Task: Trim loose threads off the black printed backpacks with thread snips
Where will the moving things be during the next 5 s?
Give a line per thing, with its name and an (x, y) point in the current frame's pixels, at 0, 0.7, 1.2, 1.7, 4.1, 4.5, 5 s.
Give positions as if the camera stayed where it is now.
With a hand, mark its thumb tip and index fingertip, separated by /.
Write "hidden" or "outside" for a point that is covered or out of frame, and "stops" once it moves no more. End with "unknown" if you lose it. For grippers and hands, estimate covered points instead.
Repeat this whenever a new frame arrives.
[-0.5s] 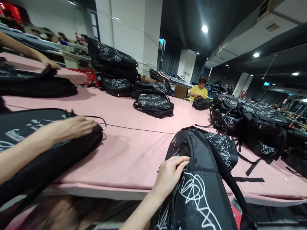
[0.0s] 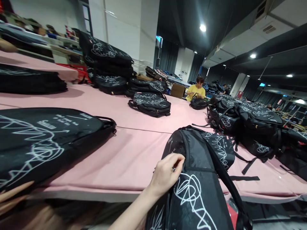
black backpack with white scribble print: (191, 188) (192, 186) (193, 185) (193, 186) (180, 209) (175, 210) (176, 201)
small black thread snips: hidden (198, 151) (198, 149) (196, 149) (137, 221) (147, 181) (143, 198)
left hand: (183, 162)/(185, 163) (186, 164)/(188, 163) (187, 162)/(189, 157) (188, 158)/(189, 163) unknown

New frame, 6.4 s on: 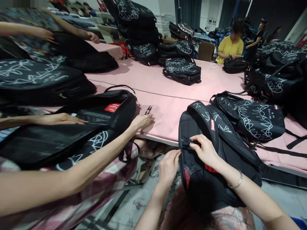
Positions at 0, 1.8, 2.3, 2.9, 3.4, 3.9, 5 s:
black backpack with white scribble print: (217, 157) (217, 156) (223, 154) (224, 152) (226, 152) (226, 153) (223, 155)
small black thread snips: (192, 142) (214, 163) (210, 180) (212, 176) (226, 162) (223, 176) (223, 171)
left hand: (180, 154)/(182, 152) (155, 188)/(162, 187) (200, 183)/(202, 187) (202, 186)/(205, 193) (217, 195)/(209, 181) (212, 186)/(205, 177) (195, 189)/(189, 180)
right hand: (192, 144)/(190, 141) (214, 167)/(214, 161) (212, 181)/(207, 180) (217, 177)/(213, 178) (216, 166)/(223, 171) (230, 179)/(224, 175) (227, 174)/(222, 170)

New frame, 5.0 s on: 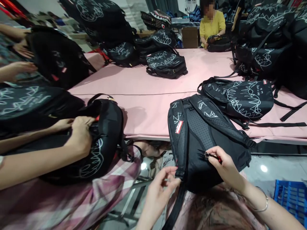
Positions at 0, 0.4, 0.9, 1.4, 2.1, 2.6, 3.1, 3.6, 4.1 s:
small black thread snips: (207, 155) (196, 164) (181, 180) (197, 163) (195, 167) (195, 163) (201, 151) (185, 140) (182, 151)
left hand: (179, 177)/(176, 169) (187, 175)/(177, 163) (184, 167)/(188, 165) (174, 164)/(177, 169) (178, 166)/(180, 169) (179, 166)/(181, 169) (165, 168)/(173, 165) (182, 166)/(175, 156) (169, 162)/(171, 155)
right hand: (210, 157)/(207, 155) (191, 167)/(196, 173) (192, 172)/(184, 174) (202, 164)/(199, 162) (201, 166)/(201, 169) (196, 165)/(196, 164) (195, 157)/(195, 151) (179, 144)/(185, 146) (187, 152)/(184, 150)

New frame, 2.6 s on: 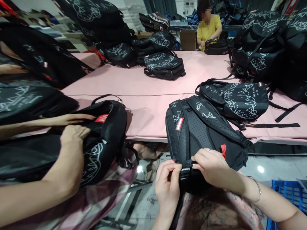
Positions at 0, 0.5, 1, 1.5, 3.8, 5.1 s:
small black thread snips: (193, 164) (199, 151) (183, 141) (181, 151) (194, 149) (208, 162)
left hand: (178, 167)/(179, 170) (163, 168)/(172, 166) (180, 167)/(173, 156) (167, 162)/(169, 156) (142, 183)/(152, 188) (190, 182)/(194, 196)
right hand: (194, 165)/(194, 164) (193, 157)/(193, 151) (178, 144)/(184, 147) (185, 152)/(182, 150) (188, 153)/(190, 149) (197, 174)/(192, 168)

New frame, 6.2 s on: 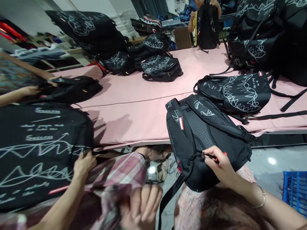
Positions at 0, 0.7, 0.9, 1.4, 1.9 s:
small black thread snips: (209, 156) (195, 154) (184, 156) (184, 159) (184, 161)
left hand: (125, 199)/(146, 212) (179, 153)/(179, 153) (169, 156)/(169, 153) (172, 168)/(174, 163) (167, 162)/(171, 167)
right hand: (205, 159)/(202, 157) (190, 156)/(187, 154) (178, 160)/(182, 165) (175, 167)/(180, 167) (178, 169)/(183, 169)

